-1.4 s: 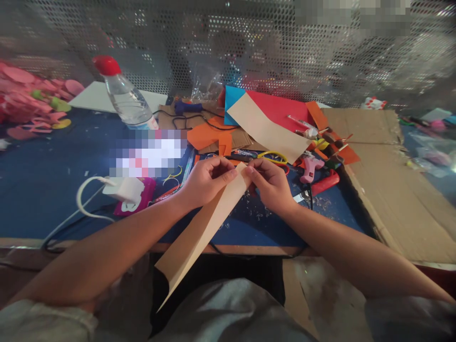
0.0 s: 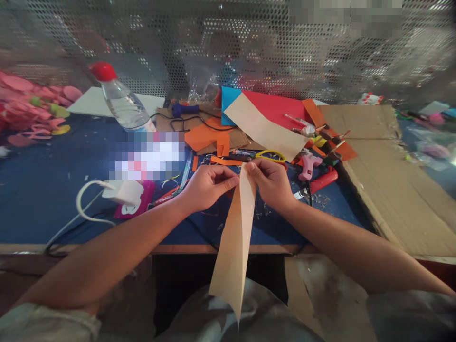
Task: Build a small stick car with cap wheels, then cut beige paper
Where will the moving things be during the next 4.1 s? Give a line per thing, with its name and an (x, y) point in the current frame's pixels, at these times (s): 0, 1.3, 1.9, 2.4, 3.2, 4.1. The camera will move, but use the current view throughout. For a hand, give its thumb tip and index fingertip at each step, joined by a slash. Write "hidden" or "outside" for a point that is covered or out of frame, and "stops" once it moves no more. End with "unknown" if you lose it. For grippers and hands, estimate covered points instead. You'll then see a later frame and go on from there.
long folded beige paper strip: (236, 239) (236, 241) (234, 241) (236, 243) (248, 247) (251, 249)
right hand: (247, 163)/(246, 174) (243, 169)/(244, 165) (243, 170)/(241, 165) (243, 170)/(246, 169) (244, 172)/(244, 171) (240, 174)/(239, 172)

